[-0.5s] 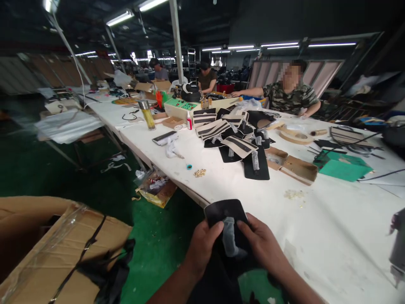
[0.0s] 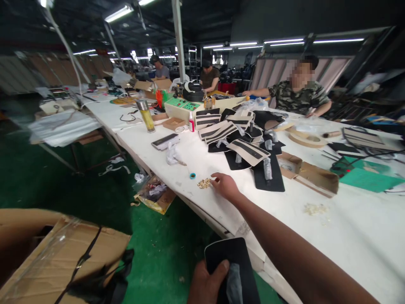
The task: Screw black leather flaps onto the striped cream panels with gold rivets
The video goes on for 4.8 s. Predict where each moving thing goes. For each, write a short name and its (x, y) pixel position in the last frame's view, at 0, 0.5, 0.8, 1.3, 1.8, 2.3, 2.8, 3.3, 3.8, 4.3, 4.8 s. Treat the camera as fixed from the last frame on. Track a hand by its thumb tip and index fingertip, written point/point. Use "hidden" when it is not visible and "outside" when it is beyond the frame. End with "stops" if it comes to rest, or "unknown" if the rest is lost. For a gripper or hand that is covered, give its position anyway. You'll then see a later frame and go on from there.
black-backed striped cream panel: (232, 277) (228, 265) (259, 288) outside outside outside outside outside outside outside outside
gold rivet fitting: hidden hidden (289, 243) outside outside outside outside outside hidden hidden hidden
left hand: (231, 258)/(230, 258) (234, 247)/(228, 247) (267, 259)/(263, 261) outside outside outside outside outside/(325, 299) outside outside/(319, 263) (358, 299)/(330, 263)
right hand: (215, 179)/(214, 175) (229, 178)/(226, 177) (306, 249)/(301, 248) outside outside outside outside outside outside outside (359, 301)/(345, 303)

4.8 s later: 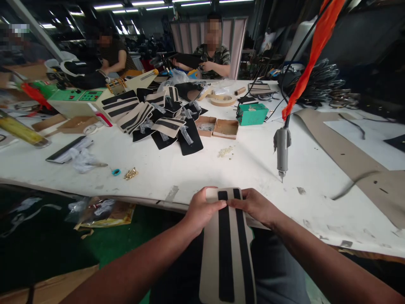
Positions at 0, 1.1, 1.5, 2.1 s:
black-backed striped cream panel: (227, 249) (226, 252) (225, 255) (223, 238)
left hand: (232, 201)/(225, 189) (226, 205)/(226, 191) (229, 209)/(228, 198) (227, 208)/(228, 201)
right hand: (233, 201)/(234, 207) (235, 206)/(238, 209) (233, 205)/(237, 209) (241, 178)/(242, 177)

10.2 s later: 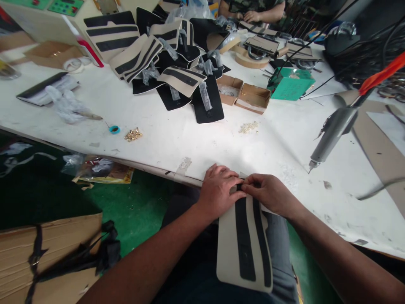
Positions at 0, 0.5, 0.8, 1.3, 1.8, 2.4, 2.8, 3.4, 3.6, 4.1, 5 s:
gray electric screwdriver: (332, 135) (332, 135) (332, 135) (329, 132) (332, 161) (303, 159) (301, 160) (297, 159) (298, 159) (292, 158) (317, 165)
right hand: (248, 186)/(251, 190) (249, 183)/(252, 188) (266, 173)/(264, 170) (317, 130)/(323, 134) (308, 159)/(300, 163) (276, 158)/(275, 167) (271, 161)/(272, 167) (259, 165)/(269, 168) (259, 166)/(267, 170) (255, 169)/(264, 169) (291, 169)/(292, 169)

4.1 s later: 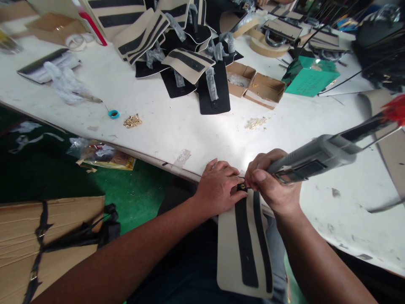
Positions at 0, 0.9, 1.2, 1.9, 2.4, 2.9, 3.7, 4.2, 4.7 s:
black-backed striped cream panel: (244, 241) (237, 239) (238, 239) (240, 238) (238, 238) (239, 240) (235, 231) (238, 230) (232, 229)
gray electric screwdriver: (305, 162) (341, 176) (328, 173) (320, 174) (310, 164) (290, 149) (370, 136) (365, 128) (365, 128)
left hand: (252, 193)/(250, 182) (253, 195)/(250, 180) (253, 194)/(250, 180) (253, 192)/(250, 179) (252, 193)/(252, 183) (253, 194)/(250, 181) (248, 191)/(250, 176) (246, 191)/(251, 168) (240, 199)/(246, 173)
right hand: (257, 170)/(267, 170) (300, 175)/(300, 174) (289, 173)/(291, 174) (278, 174)/(283, 173) (269, 164)/(276, 169) (252, 160)/(259, 165) (361, 121)/(330, 126) (261, 186)/(265, 170) (252, 200)/(261, 204)

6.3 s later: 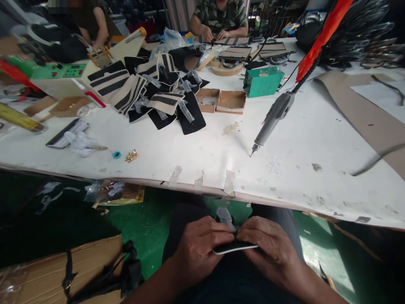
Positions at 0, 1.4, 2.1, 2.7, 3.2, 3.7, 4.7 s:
black-backed striped cream panel: (233, 246) hidden (141, 244) (196, 254) (235, 278) (240, 287) (236, 278)
gold rivet fitting: hidden hidden hidden (203, 224) (235, 239) (240, 249) (233, 244)
right hand: (250, 244)/(246, 241) (138, 157)/(140, 157) (152, 155)/(155, 154) (207, 230)/(210, 225) (245, 249)/(243, 241) (249, 256)/(245, 248) (244, 252)/(243, 237)

